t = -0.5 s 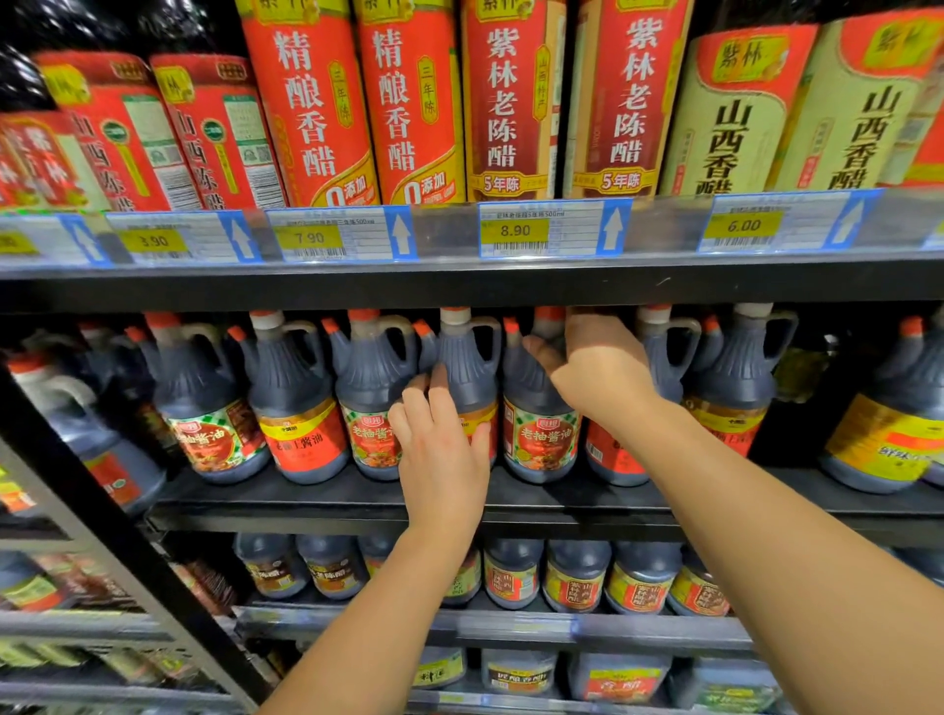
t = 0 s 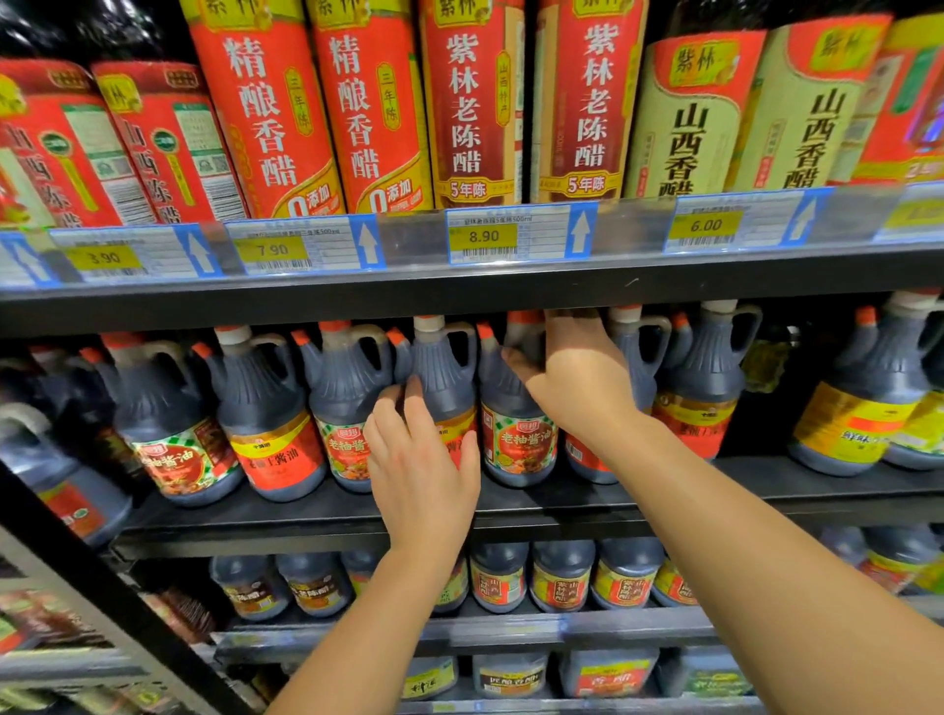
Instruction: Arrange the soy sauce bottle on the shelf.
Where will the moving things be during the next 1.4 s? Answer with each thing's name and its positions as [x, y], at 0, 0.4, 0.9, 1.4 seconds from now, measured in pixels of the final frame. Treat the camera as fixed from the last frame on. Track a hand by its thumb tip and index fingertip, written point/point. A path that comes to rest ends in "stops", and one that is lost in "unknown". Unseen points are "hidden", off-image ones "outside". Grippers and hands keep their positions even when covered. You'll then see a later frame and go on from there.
left hand: [467, 435]/[412, 386] [574, 433]/[532, 383] [620, 446]/[625, 373] [619, 445]/[629, 374]
right hand: [504, 340]/[532, 325] [669, 353]/[715, 345] [674, 407]/[746, 342] [671, 412]/[722, 359]

